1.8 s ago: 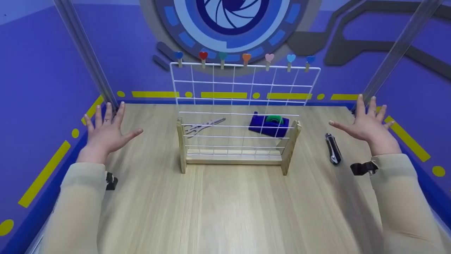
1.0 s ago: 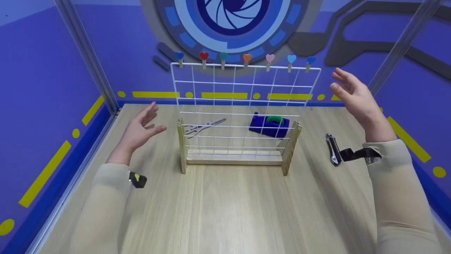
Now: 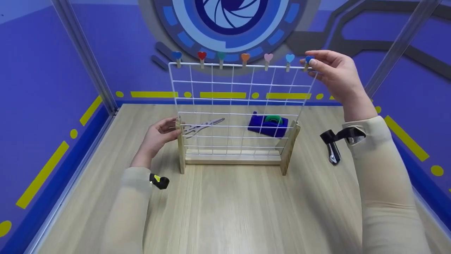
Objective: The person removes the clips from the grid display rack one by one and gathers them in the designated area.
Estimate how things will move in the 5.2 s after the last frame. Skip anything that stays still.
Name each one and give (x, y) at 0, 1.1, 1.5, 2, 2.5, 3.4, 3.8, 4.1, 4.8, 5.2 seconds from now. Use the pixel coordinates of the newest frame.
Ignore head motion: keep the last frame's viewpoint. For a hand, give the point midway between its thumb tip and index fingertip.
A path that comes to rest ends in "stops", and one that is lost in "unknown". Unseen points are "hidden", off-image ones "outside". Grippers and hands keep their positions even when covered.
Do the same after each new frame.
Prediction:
dark blue heart clip: (308, 62) (307, 62) (312, 59) (319, 70) (301, 107) (257, 163) (249, 176) (249, 182) stops
right hand: (309, 61) (307, 62) (313, 58) (321, 69) (302, 109) (258, 164) (250, 178) (249, 183) stops

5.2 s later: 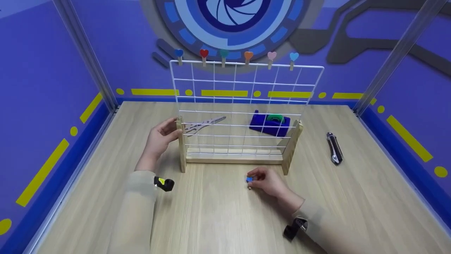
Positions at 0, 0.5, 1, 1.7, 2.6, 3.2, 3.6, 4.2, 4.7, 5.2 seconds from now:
light blue heart clip: (293, 60) (293, 60) (293, 60) (293, 60) (293, 60) (293, 59) (293, 59) (301, 60) (292, 95) (280, 132)
right hand: (251, 182) (257, 176) (267, 154) (298, 93) (299, 53) (294, 62) (295, 60) (304, 59) (294, 95) (281, 133)

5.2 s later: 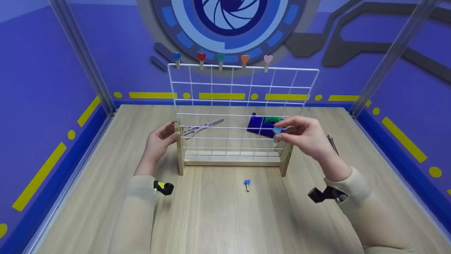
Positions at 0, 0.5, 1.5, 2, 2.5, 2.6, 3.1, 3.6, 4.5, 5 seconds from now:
light blue heart clip: (277, 133) (267, 157) (254, 184) stops
right hand: (278, 134) (268, 159) (255, 185) (256, 185) (258, 181) (260, 178) (263, 166) (274, 138) (279, 57) (270, 59)

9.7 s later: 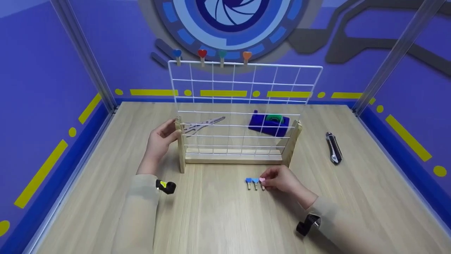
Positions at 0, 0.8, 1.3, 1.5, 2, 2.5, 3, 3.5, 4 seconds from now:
right hand: (264, 183) (268, 176) (270, 150) (272, 135) (273, 88) (258, 53) (248, 59) (248, 60) (251, 57)

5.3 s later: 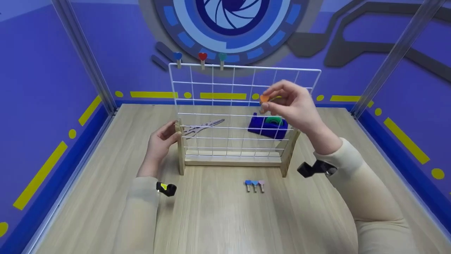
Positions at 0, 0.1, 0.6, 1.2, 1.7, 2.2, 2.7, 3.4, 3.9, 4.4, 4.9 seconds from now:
orange heart clip: (264, 102) (266, 109) (270, 140) (272, 172) (269, 184) stops
right hand: (267, 103) (268, 110) (272, 141) (273, 173) (271, 185) (270, 185) (271, 182) (272, 160) (262, 128) (250, 77) (228, 54)

